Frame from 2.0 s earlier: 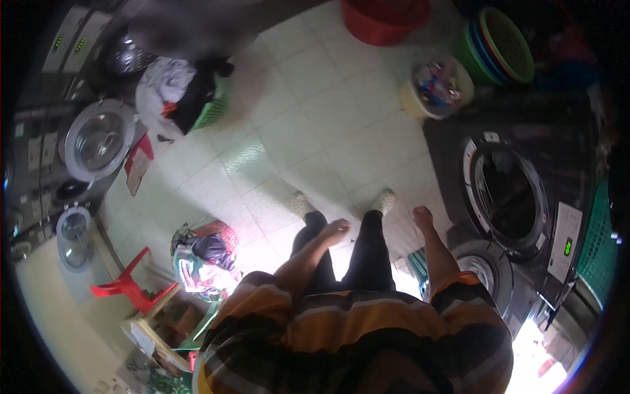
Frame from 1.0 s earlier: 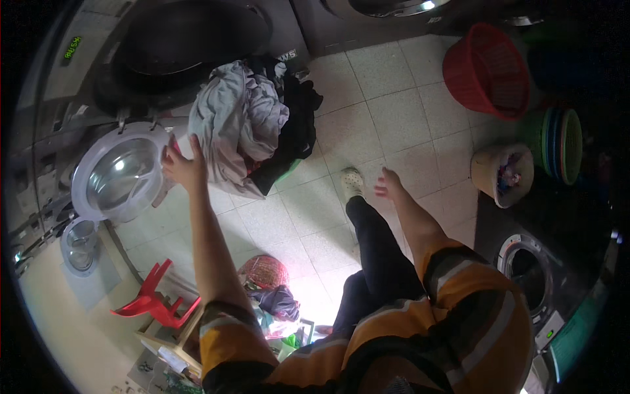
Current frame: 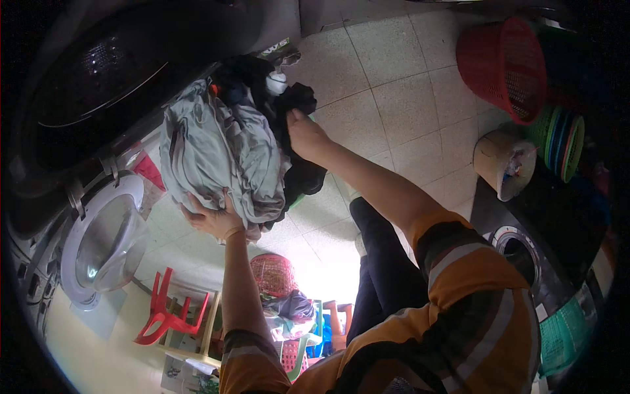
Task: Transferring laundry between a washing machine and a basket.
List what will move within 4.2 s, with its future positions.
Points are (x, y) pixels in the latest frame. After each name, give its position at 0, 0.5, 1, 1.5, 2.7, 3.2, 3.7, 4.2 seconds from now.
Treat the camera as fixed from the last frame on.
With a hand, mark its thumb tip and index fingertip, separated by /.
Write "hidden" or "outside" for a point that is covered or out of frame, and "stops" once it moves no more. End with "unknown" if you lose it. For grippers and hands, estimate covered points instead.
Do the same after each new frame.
green plastic laundry basket: (281, 167) (281, 167) (281, 167) (281, 167) (281, 167) (277, 152) (273, 145) (328, 163)
pile of grey and black clothes: (239, 146) (237, 151) (238, 156) (233, 152) (227, 158) (238, 156) (242, 156) (339, 174)
small grey sock: (288, 58) (288, 58) (288, 58) (285, 63) (263, 95) (267, 85) (278, 85) (395, 135)
left hand: (224, 186)/(187, 192) (220, 183)/(183, 185) (222, 165)/(185, 163) (217, 170)/(182, 166) (217, 160)/(189, 157) (215, 152)/(187, 147) (177, 191)/(153, 178) (319, 214)/(290, 186)
right hand: (294, 123)/(290, 114) (276, 119)/(278, 121) (317, 73)/(318, 66) (288, 72)/(280, 62) (267, 131)/(264, 125) (308, 132)/(316, 132) (311, 133)/(317, 141) (385, 174)/(375, 181)

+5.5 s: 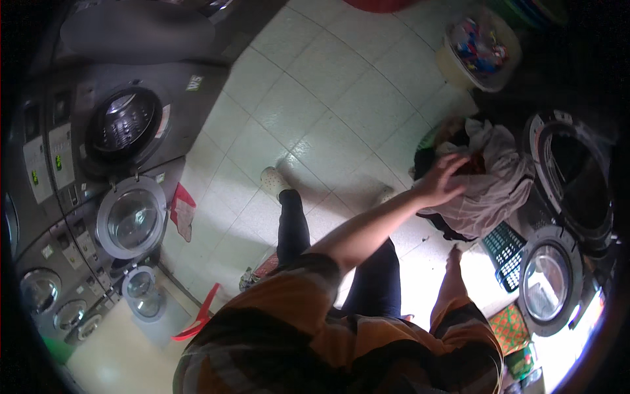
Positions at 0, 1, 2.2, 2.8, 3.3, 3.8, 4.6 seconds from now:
perforated steel washer drum: (123, 120) (123, 120) (123, 120) (101, 121) (85, 148) stops
left hand: (435, 181)/(438, 153) (143, 194)/(139, 191) (123, 164)/(120, 163) stops
right hand: (444, 227)/(437, 234) (157, 171)/(159, 165) (125, 160)/(123, 152) (91, 182)/(100, 175) (86, 103)/(79, 101) (83, 187)/(81, 187) (118, 122)/(115, 112)

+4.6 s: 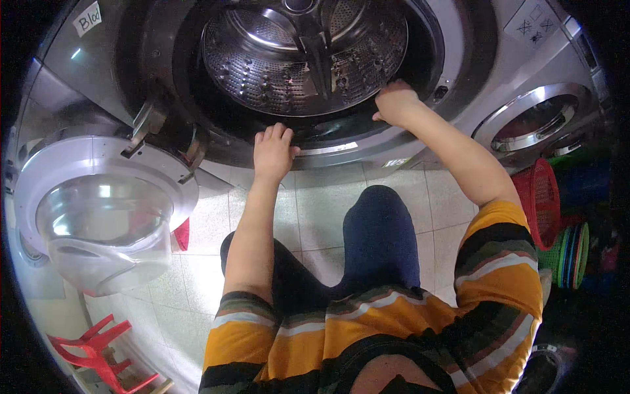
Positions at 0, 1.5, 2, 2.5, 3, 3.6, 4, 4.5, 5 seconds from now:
perforated steel washer drum: (305, 49) (305, 49) (305, 49) (305, 49) (305, 49) (305, 49) (305, 49) (315, 48) (329, 51)
left hand: (297, 148)/(291, 135) (301, 145)/(296, 129) (296, 147)/(289, 134) (293, 151)/(288, 137) (296, 149)/(290, 134) (274, 115)/(264, 100) (247, 92)/(236, 98) (251, 96)/(241, 102) (249, 99)/(243, 104)
right hand: (377, 117)/(388, 103) (240, 17)/(233, 16) (379, 112)/(387, 98) (266, 107)/(276, 113) (408, 45)/(404, 27) (397, 89)/(402, 77) (305, 75)/(296, 80) (226, 71)/(224, 58) (207, 60)/(203, 51)

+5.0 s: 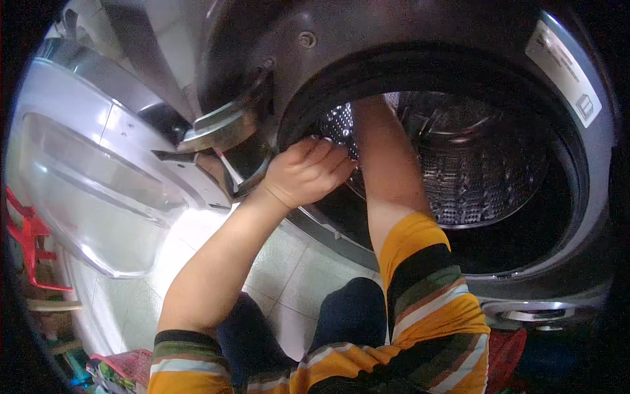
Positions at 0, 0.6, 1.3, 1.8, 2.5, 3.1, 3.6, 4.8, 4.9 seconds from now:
perforated steel washer drum: (433, 153) (425, 137) (431, 145) (426, 137) (432, 149) (423, 136) (425, 143) (437, 153) (433, 150)
right hand: (311, 67)/(313, 54) (346, 160)/(346, 151) (304, 70)/(311, 53) (346, 162)/(351, 153) (319, 51)/(325, 43) (361, 169)/(365, 162) (316, 68)/(327, 50) (310, 70)/(314, 60) (311, 66)/(317, 53)

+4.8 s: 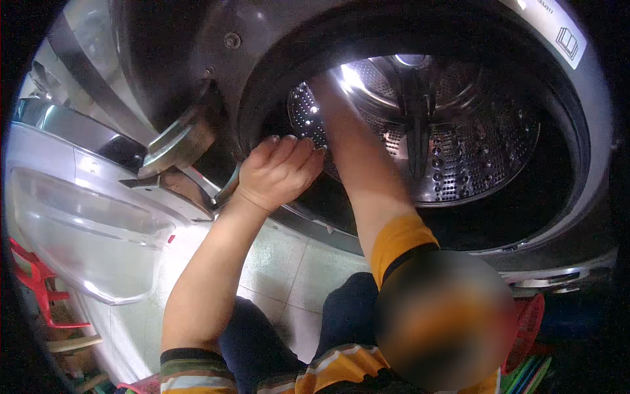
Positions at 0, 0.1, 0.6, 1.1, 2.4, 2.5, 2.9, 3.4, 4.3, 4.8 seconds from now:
perforated steel washer drum: (413, 128) (409, 126) (398, 117) (397, 121) (404, 122) (406, 122) (399, 117) stops
left hand: (307, 156)/(300, 159) (311, 152)/(304, 157) (305, 150)/(296, 156) (302, 155)/(295, 160) (307, 152)/(300, 155) (309, 152)/(302, 157) (305, 151)/(298, 155) (305, 152)/(296, 158) (332, 221)/(335, 188) (334, 227)/(330, 217)
right hand: (272, 70)/(275, 60) (273, 66)/(276, 52) (332, 147)/(336, 144) (272, 64)/(279, 57) (278, 71)/(279, 56) (278, 87)/(276, 66) (331, 147)/(329, 134) (334, 35)/(338, 15) (365, 215)/(371, 204) (416, 208)/(433, 209)

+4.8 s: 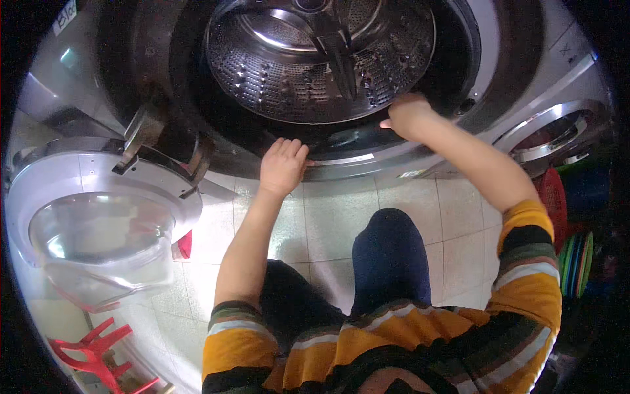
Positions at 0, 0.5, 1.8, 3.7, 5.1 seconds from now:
left hand: (311, 161)/(302, 154) (298, 167)/(294, 154) (313, 356)/(295, 341) (171, 217)/(187, 221) (190, 95)/(184, 101)
right hand: (378, 117)/(397, 114) (233, 29)/(235, 24) (358, 347)/(361, 341) outside outside

